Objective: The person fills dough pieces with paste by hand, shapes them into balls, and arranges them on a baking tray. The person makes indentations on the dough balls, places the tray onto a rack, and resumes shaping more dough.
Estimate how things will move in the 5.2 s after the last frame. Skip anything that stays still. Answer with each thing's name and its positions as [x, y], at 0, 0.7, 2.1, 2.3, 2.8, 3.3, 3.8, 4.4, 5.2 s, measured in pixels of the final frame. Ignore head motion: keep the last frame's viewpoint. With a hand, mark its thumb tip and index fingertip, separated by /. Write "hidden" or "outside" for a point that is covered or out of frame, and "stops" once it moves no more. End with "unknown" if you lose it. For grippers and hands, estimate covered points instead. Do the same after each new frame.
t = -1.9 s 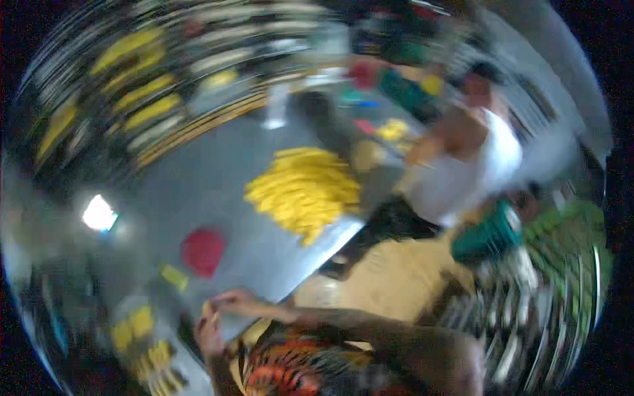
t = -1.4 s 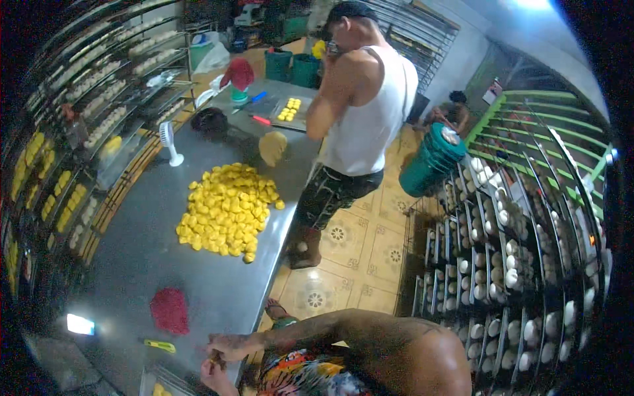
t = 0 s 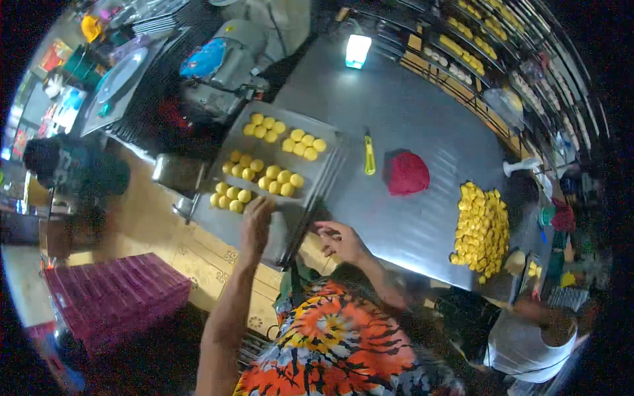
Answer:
yellow dough piece: hidden [446, 252] [397, 224] [378, 211] [380, 219] [349, 228] [317, 236] [256, 220] [262, 221]
left hand: [267, 216]/[271, 205] [299, 229]/[299, 217] [380, 219]/[378, 219] [368, 216]/[365, 218] [367, 220]/[365, 216] [371, 240]/[376, 233] [316, 238]/[313, 231] [265, 235]/[260, 217] [376, 237]/[376, 223]
right hand: [321, 235]/[316, 224] [441, 258]/[445, 252] [389, 222]/[392, 211] [387, 225]/[386, 214] [379, 224]/[383, 214] [379, 245]/[379, 233] [323, 233]/[321, 229] [377, 250]/[374, 241] [419, 234]/[420, 231]

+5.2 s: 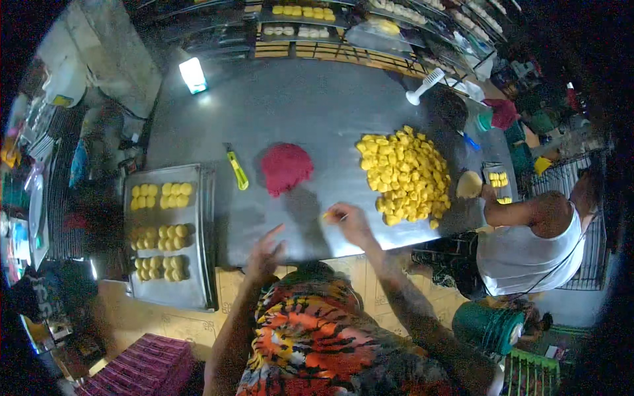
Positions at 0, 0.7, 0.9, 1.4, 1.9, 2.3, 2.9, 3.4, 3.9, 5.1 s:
yellow dough piece: [326, 216] [238, 256] [252, 257] [272, 236] [258, 243] [274, 244] [240, 260] [215, 272] hidden hidden
left hand: [281, 244]/[278, 230] [239, 258]/[242, 255] [256, 255]/[258, 258] [271, 231]/[274, 230] [256, 241]/[257, 238] [268, 246]/[268, 242] [258, 264]/[253, 251] [212, 272]/[211, 266] [194, 272]/[188, 258] [237, 229]/[235, 225]
right hand: [328, 219]/[329, 216] [313, 176]/[317, 167] [310, 179]/[312, 171] [283, 225]/[279, 214] [263, 238]/[261, 232] [280, 247]/[276, 239] [265, 261]/[259, 251] [225, 269]/[217, 259] [336, 230]/[333, 221] [287, 173]/[290, 162]

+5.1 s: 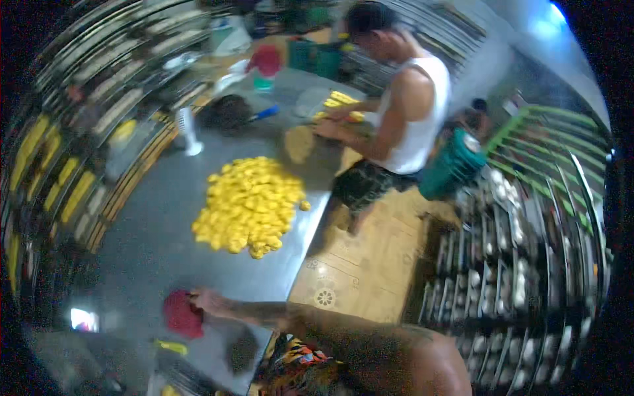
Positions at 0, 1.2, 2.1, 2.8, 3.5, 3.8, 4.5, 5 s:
metal baking tray: [176, 384] [176, 384] [176, 384] [176, 384] [176, 384] outside outside outside
yellow utility knife: [171, 346] [171, 346] [171, 346] [171, 346] [172, 341] [160, 330] [139, 348] [206, 332]
yellow dough piece: hidden [215, 394] hidden outside outside stops
left hand: [220, 372]/[217, 371] [231, 372]/[232, 370] [258, 372]/[245, 370] outside outside outside outside outside
right hand: [197, 306]/[189, 297] [232, 367]/[228, 364] [255, 368]/[246, 365] outside [179, 343]/[169, 337] [169, 334]/[165, 326] [150, 353]/[146, 348] [215, 341]/[208, 335]

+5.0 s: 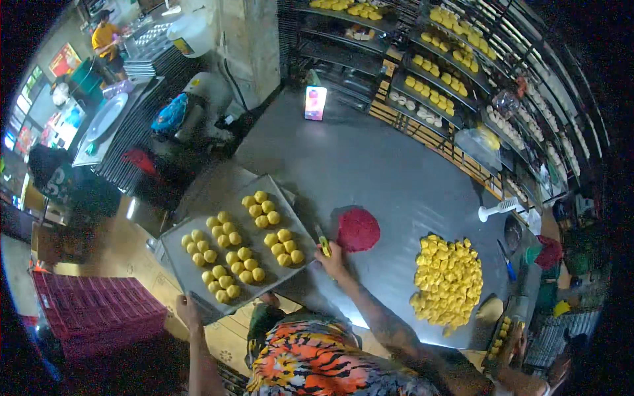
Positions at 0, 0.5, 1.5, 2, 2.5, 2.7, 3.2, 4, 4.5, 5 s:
yellow utility knife: [324, 246] [294, 278] [259, 317] [251, 305] [252, 312] [254, 319] [261, 336] [252, 324] [246, 316] [241, 299]
left hand: [186, 297]/[187, 303] [234, 288]/[221, 271] [233, 301]/[222, 281] [231, 296]/[225, 282] [232, 294]/[227, 283] [230, 294]/[224, 284] [222, 296]/[215, 286] [218, 298]/[214, 289] [212, 288]/[205, 279] [208, 260]/[202, 250]
right hand: [312, 253]/[317, 245] [285, 288]/[287, 272] [244, 299]/[236, 278] [229, 280]/[222, 261] [235, 287]/[228, 269] [244, 308]/[237, 290] [237, 305]/[228, 287] [228, 306]/[220, 290] [224, 283]/[218, 266] [218, 266]/[213, 250]

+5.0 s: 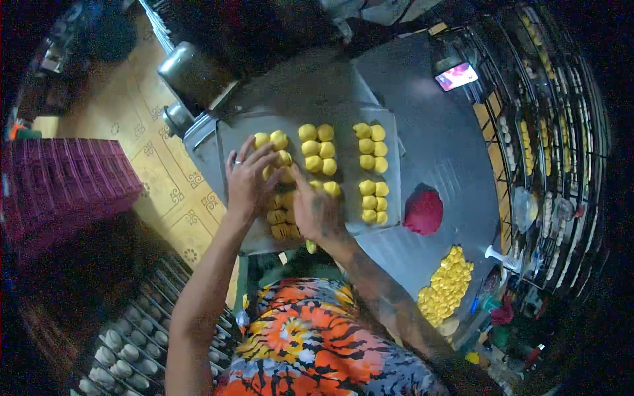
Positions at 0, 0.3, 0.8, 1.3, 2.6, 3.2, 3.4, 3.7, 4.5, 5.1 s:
yellow utility knife: [310, 244] [309, 252] [303, 249] [284, 223] hidden [329, 245] [343, 219] [345, 244] [345, 258] hidden
left hand: [279, 171]/[277, 155] [275, 173]/[275, 157] [269, 174]/[268, 157] [264, 171]/[263, 153] [304, 161]/[305, 145] [299, 162]/[303, 145] [310, 163]/[315, 144] [318, 163]/[323, 143] [314, 164]/[316, 149] [330, 219]/[332, 203]
right hand: [299, 190]/[298, 163] [296, 199]/[294, 172] [291, 194]/[289, 168] [278, 169]/[279, 139] [324, 169]/[325, 136] [322, 189]/[321, 163] [339, 166]/[340, 142] [340, 190]/[340, 166] [336, 206]/[338, 181] [345, 240]/[346, 215]

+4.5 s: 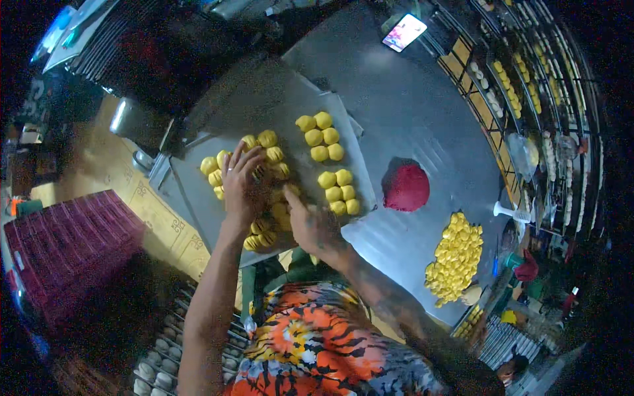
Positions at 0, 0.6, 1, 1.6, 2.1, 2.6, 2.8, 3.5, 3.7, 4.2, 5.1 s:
yellow utility knife: [314, 258] hidden hidden [312, 260] [305, 259] [343, 282] [358, 291] [363, 244] [377, 275] [365, 260] [348, 244]
left hand: [265, 173]/[263, 158] [296, 222]/[292, 206] [294, 221]/[291, 205] [285, 225]/[281, 207] [277, 222]/[274, 206] [275, 220]/[271, 208] [286, 219]/[282, 208] [342, 205]/[341, 190] [339, 205]/[338, 190] [332, 207]/[333, 190] [325, 205]/[325, 196]
right hand: [295, 209]/[288, 184] [317, 239]/[310, 215] [311, 245]/[308, 217] [295, 217]/[291, 190] [287, 222]/[285, 193] [298, 239]/[292, 216] [342, 246]/[341, 223] [353, 201]/[354, 175] [362, 227]/[360, 205] [348, 214]/[347, 188] [340, 207]/[336, 183]

